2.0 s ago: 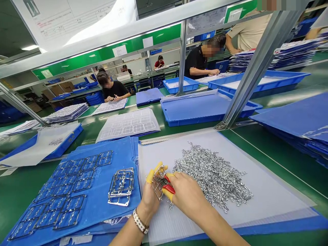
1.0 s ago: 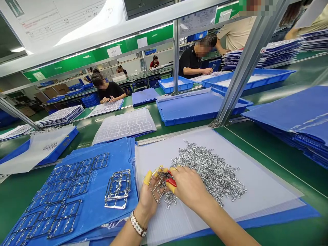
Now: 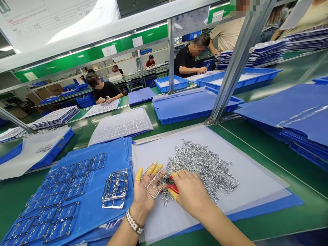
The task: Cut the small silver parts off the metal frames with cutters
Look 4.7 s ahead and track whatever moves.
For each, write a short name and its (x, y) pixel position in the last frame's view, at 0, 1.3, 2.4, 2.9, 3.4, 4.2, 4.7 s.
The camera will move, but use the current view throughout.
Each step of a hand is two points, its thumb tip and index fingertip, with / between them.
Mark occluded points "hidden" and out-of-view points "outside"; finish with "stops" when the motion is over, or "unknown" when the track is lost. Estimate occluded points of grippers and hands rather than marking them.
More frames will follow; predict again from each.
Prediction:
red-handled cutters: (172, 186) (163, 190) (183, 188) (185, 187) (187, 186) (169, 192) (166, 192)
metal frame with silver parts: (154, 181) (151, 179) (158, 184) (115, 184) hidden hidden hidden
metal frame with silver parts: (98, 162) (98, 162) (98, 162) (98, 162) (97, 154) (159, 184) (158, 182)
left hand: (144, 167)/(157, 164) (142, 167)/(152, 162) (158, 188)/(162, 169) (115, 173)/(116, 159) (107, 156)/(103, 143) (153, 165)/(166, 165) (153, 166)/(166, 164)
right hand: (172, 185)/(173, 180) (164, 190)/(164, 184) (178, 187)/(176, 175) unknown

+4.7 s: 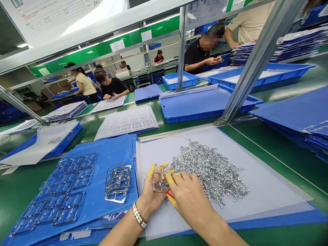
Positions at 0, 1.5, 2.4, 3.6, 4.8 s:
red-handled cutters: (169, 191) (179, 183) (179, 190) (179, 177) (166, 186)
metal frame with silver parts: (161, 180) (163, 181) (162, 179) (164, 168) (158, 178)
right hand: (171, 189)/(168, 178) (182, 180)/(179, 172) (182, 186)/(179, 175) (173, 177)/(169, 171) (166, 186)/(166, 176)

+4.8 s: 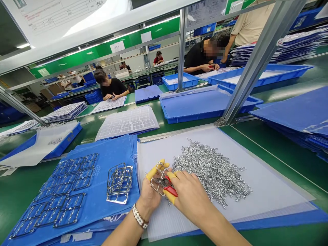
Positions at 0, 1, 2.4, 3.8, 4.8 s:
red-handled cutters: (169, 187) (169, 188) (172, 179) (174, 188) (185, 190)
right hand: (168, 186)/(168, 177) (169, 186)/(168, 177) (174, 176)/(174, 173) (177, 189)/(176, 181) (186, 189)/(184, 182)

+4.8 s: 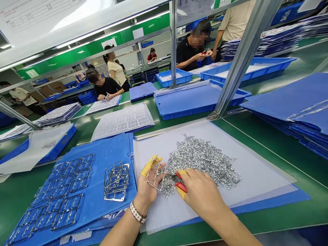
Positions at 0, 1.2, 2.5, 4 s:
red-handled cutters: (179, 182) (175, 181) (173, 182) (170, 175)
metal frame with silver parts: (156, 174) (118, 176) hidden hidden
metal frame with silver parts: (86, 162) (82, 163) (157, 171) (158, 172)
left hand: (152, 164)/(156, 157) (99, 158)/(96, 154) (149, 158)/(158, 153) (152, 161)/(161, 155)
right hand: (180, 182)/(179, 175) (173, 184)/(169, 167) (175, 181)/(170, 171) (170, 174)/(170, 166)

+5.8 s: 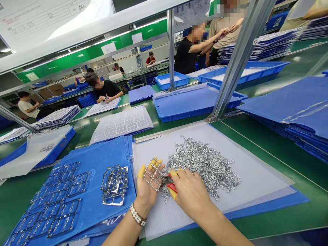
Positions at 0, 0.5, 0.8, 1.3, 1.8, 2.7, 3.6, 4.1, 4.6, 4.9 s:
red-handled cutters: (171, 184) (165, 187) (174, 171) (167, 186) (166, 190) (166, 181) (167, 182) (166, 182) (166, 181) (171, 175)
left hand: (146, 163)/(155, 158) (146, 164)/(155, 159) (157, 173)/(157, 160) (144, 164)/(146, 154) (146, 161)/(162, 159) (149, 163)/(159, 158) stops
right hand: (173, 183)/(172, 176) (171, 187)/(167, 182) (167, 172)/(168, 174) (166, 184)/(159, 176) (163, 191)/(160, 180) (164, 184)/(164, 175) (165, 184)/(165, 176) (164, 183)/(164, 175) (166, 182)/(165, 175) (171, 177)/(173, 173)

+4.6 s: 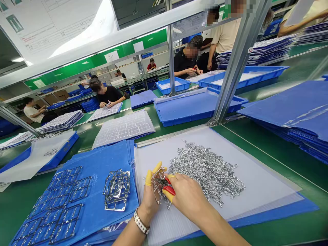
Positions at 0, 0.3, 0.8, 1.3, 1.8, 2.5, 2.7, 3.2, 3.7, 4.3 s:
red-handled cutters: (168, 187) (174, 181) (172, 180) (177, 186) (171, 187) (167, 194) (166, 194) (184, 192) (177, 199) (160, 197)
metal frame with silver parts: (159, 184) (159, 185) (159, 185) (158, 183) (155, 181) (155, 182) (155, 182) (158, 182) (119, 186) (115, 185)
left hand: (151, 169)/(161, 164) (149, 168)/(161, 164) (152, 169)/(162, 164) (146, 167)/(158, 164) (145, 169)/(156, 164) (143, 168)/(154, 163) (144, 168)/(154, 163) (148, 171)/(157, 162) (121, 179)/(118, 163) (112, 181)/(112, 166)
right hand: (168, 187)/(168, 181) (173, 182)/(175, 178) (171, 182)/(174, 179) (175, 185)/(178, 183) (174, 188)/(175, 185) (168, 194)/(169, 190) (169, 194)/(169, 189) (183, 191)/(181, 183) (180, 197)/(172, 189) (167, 195)/(157, 193)

